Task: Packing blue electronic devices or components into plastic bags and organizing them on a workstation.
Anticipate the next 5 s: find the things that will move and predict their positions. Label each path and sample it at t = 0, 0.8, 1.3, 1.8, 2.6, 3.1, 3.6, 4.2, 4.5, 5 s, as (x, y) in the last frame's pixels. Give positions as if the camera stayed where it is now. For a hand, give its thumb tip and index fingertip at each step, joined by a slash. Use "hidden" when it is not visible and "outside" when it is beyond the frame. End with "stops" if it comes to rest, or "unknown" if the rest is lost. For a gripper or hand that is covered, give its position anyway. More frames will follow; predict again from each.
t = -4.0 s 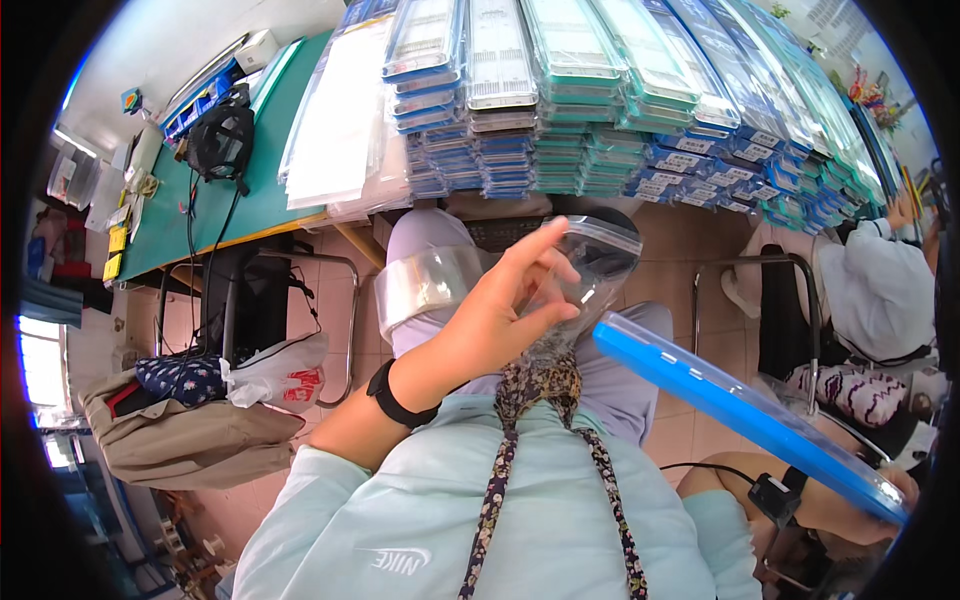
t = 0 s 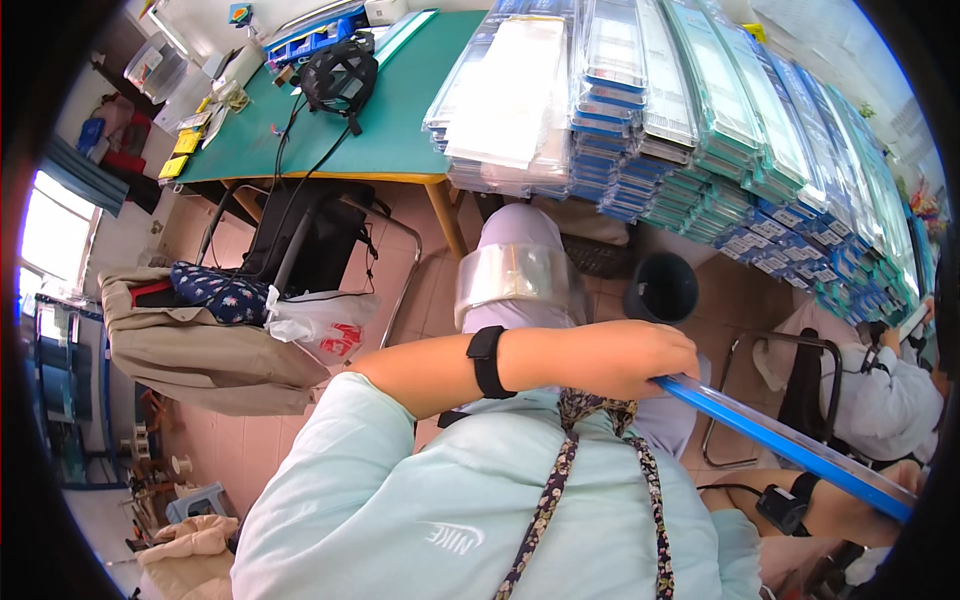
long blue product package: (795, 446) (843, 443) (779, 452) (747, 427) (660, 243) (556, 258) (553, 284) (748, 386) (770, 378) (812, 365)
clear plastic sleeve bag: (693, 388) (842, 434) (779, 452) (769, 431) (667, 229) (546, 231) (549, 264) (748, 380) (772, 369) (815, 358)
left hand: (658, 391)/(689, 378) (759, 434)/(800, 400) (594, 465)/(615, 409) (617, 446)/(633, 363) (578, 379)/(619, 312) (529, 318)/(526, 232) (235, 103)/(409, 21) unknown
right hand: (907, 477)/(902, 482) (875, 510)/(896, 422) unknown

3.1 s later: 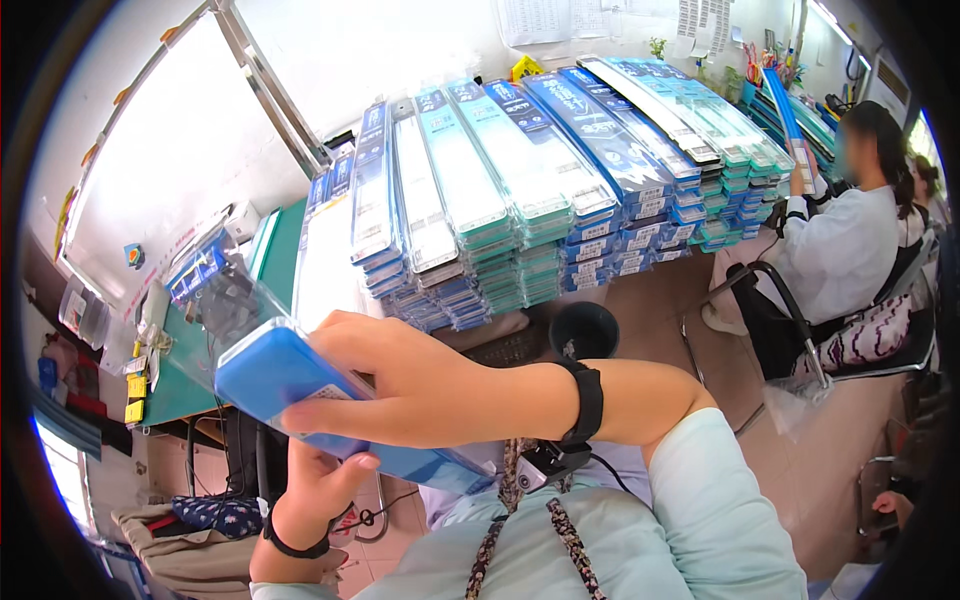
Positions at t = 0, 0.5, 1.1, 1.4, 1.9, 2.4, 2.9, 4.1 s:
long blue product package: (353, 420) (307, 450) (362, 473) (372, 464) (324, 462) (274, 530) (345, 485) (346, 480)
clear plastic sleeve bag: (338, 408) (299, 443) (355, 470) (365, 460) (318, 459) (274, 530) (338, 473) (355, 493)
left hand: (373, 458)/(358, 401) (170, 426)/(211, 337) (205, 375)/(113, 300) (212, 331)/(197, 280) (187, 295)/(176, 220) unknown
right hand: (300, 424)/(313, 400) (227, 433)/(216, 387) (228, 344)/(297, 374) (280, 287)/(291, 359) (273, 340)/(296, 337) (341, 332)/(293, 273) (320, 300)/(300, 276) (352, 485)/(358, 448)

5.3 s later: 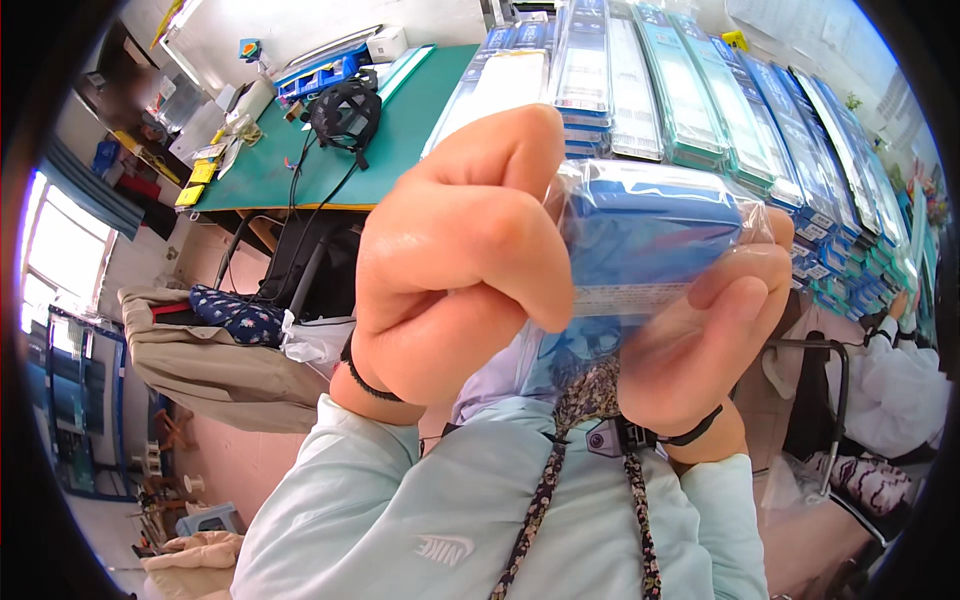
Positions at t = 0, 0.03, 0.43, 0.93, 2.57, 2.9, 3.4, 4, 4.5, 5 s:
long blue product package: (622, 277) (624, 277) (618, 281) (631, 305) (687, 366) (697, 361) (696, 353) (714, 395) (716, 405) (719, 388)
clear plastic sleeve bag: (622, 277) (624, 277) (618, 281) (631, 305) (687, 363) (697, 358) (696, 350) (715, 392) (717, 401) (720, 385)
stack of clear plastic bags: (502, 82) (502, 82) (502, 82) (502, 82) (498, 127) (511, 133) (501, 133) outside (699, 117) (713, 102)
left hand: (549, 288)/(538, 317) (539, 300)/(538, 313) (527, 319)/(529, 313) (554, 312)/(528, 353) (504, 96)/(460, 116) (520, 102)/(497, 118) (519, 95)/(516, 108) outside (697, 55)/(692, 64) (714, 67)/(678, 74)
right hand: (730, 283)/(700, 267) (726, 282)/(699, 268) (700, 268)/(674, 275) (710, 317)/(688, 253) (653, 409)/(640, 366) (657, 408)/(646, 359) (657, 401)/(640, 353) (652, 428)/(635, 386) (656, 435)/(639, 397) (664, 423)/(649, 380)

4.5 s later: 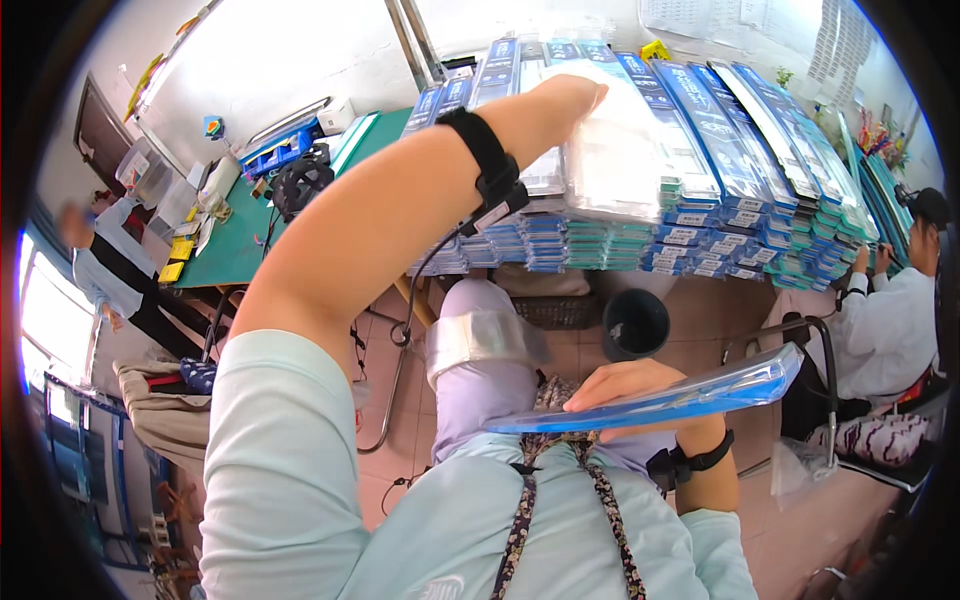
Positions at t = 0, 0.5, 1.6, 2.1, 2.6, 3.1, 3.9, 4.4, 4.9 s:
long blue product package: (660, 405) (662, 390) (441, 193) (468, 132) (475, 150) hidden hidden hidden (468, 133)
clear plastic sleeve bag: (660, 402) (661, 387) (441, 193) (468, 132) (475, 150) hidden hidden hidden (468, 133)
stack of clear plastic bags: (612, 142) (624, 124) stops
long blue product package: (497, 72) hidden hidden (481, 99) (475, 100) (430, 86) (409, 157) (389, 163) (392, 164)
left hand: (606, 84)/(605, 92) (625, 90)/(596, 105) (402, 124)/(437, 146) (466, 110)/(466, 131) (485, 101)/(476, 120) (474, 95)/(479, 117) (435, 133)/(418, 161) (402, 148)/(408, 168) (406, 150)/(402, 171)
right hand: (605, 443)/(579, 408) (612, 431)/(589, 393) (417, 159)/(396, 109) (491, 137)/(513, 97) (482, 141)/(505, 102) (432, 150)/(463, 107) (482, 165)/(494, 132) (484, 164)/(495, 136) (473, 166)/(481, 142)

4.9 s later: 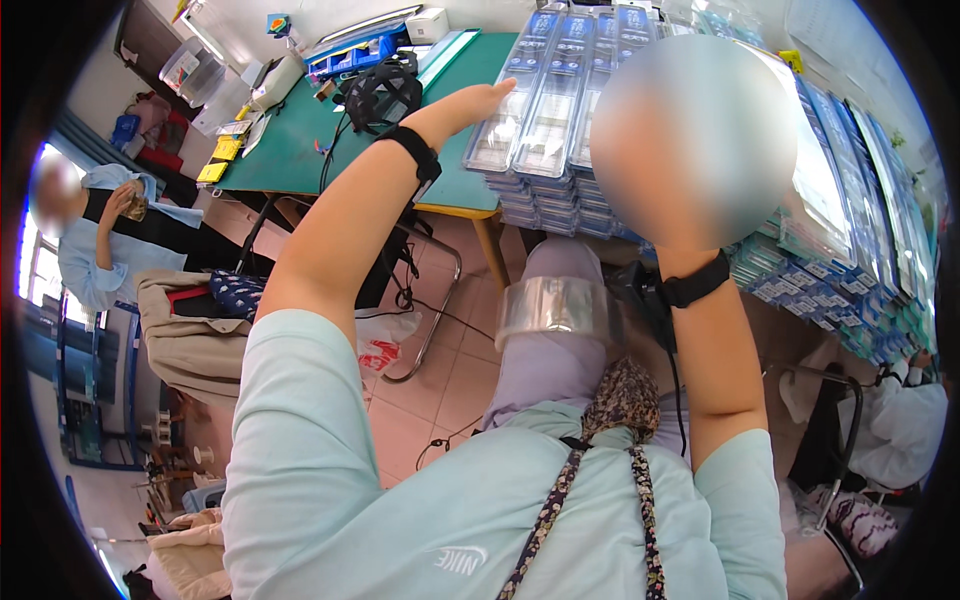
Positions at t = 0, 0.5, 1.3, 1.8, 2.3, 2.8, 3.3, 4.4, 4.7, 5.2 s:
long blue product package: (509, 97) (521, 107) (562, 83) stops
left hand: (518, 82)/(504, 103) (564, 88)/(512, 95) (559, 94)/(512, 93) (588, 97)/(536, 120) (688, 278)/(729, 356) (712, 343)/(718, 380) (677, 316)/(711, 258) (656, 185)/(646, 123) (647, 154)/(629, 102) (563, 145)/(529, 103)
right hand: (616, 129)/(629, 103) (577, 115)/(608, 85) (584, 113)/(626, 96) (634, 310)/(640, 294) (686, 379)/(686, 364) (696, 397)/(701, 377) (712, 382)/(717, 378) (713, 352)/(718, 343) (718, 345)/(721, 338) (733, 388)/(736, 384)

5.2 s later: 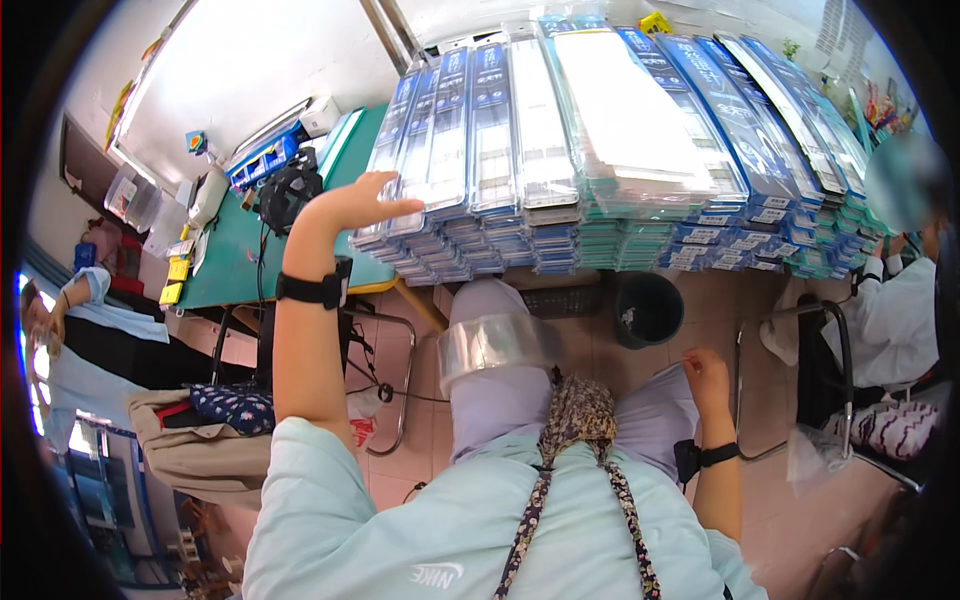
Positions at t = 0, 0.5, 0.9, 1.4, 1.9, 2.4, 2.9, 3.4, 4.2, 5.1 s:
thin adhesive backing strip: hidden hidden hidden hidden (641, 348) (625, 365) (618, 365) (617, 361) hidden hidden
left hand: (418, 205)/(390, 174) (414, 234)/(411, 175) (405, 251)/(411, 175) (514, 279)/(517, 226) (636, 372)/(643, 355) (615, 373)/(612, 365) (611, 367)/(610, 363) (602, 365)/(600, 362) (512, 351)/(507, 329) (496, 367)/(479, 313)
right hand: (686, 361)/(689, 356) (692, 335)/(696, 328) (696, 335)/(700, 328) (688, 346)/(691, 336) (649, 356)/(643, 334) (631, 380)/(631, 361) (623, 374)/(627, 366) (634, 368)/(638, 362) (705, 329)/(703, 329) (674, 300)/(677, 302)

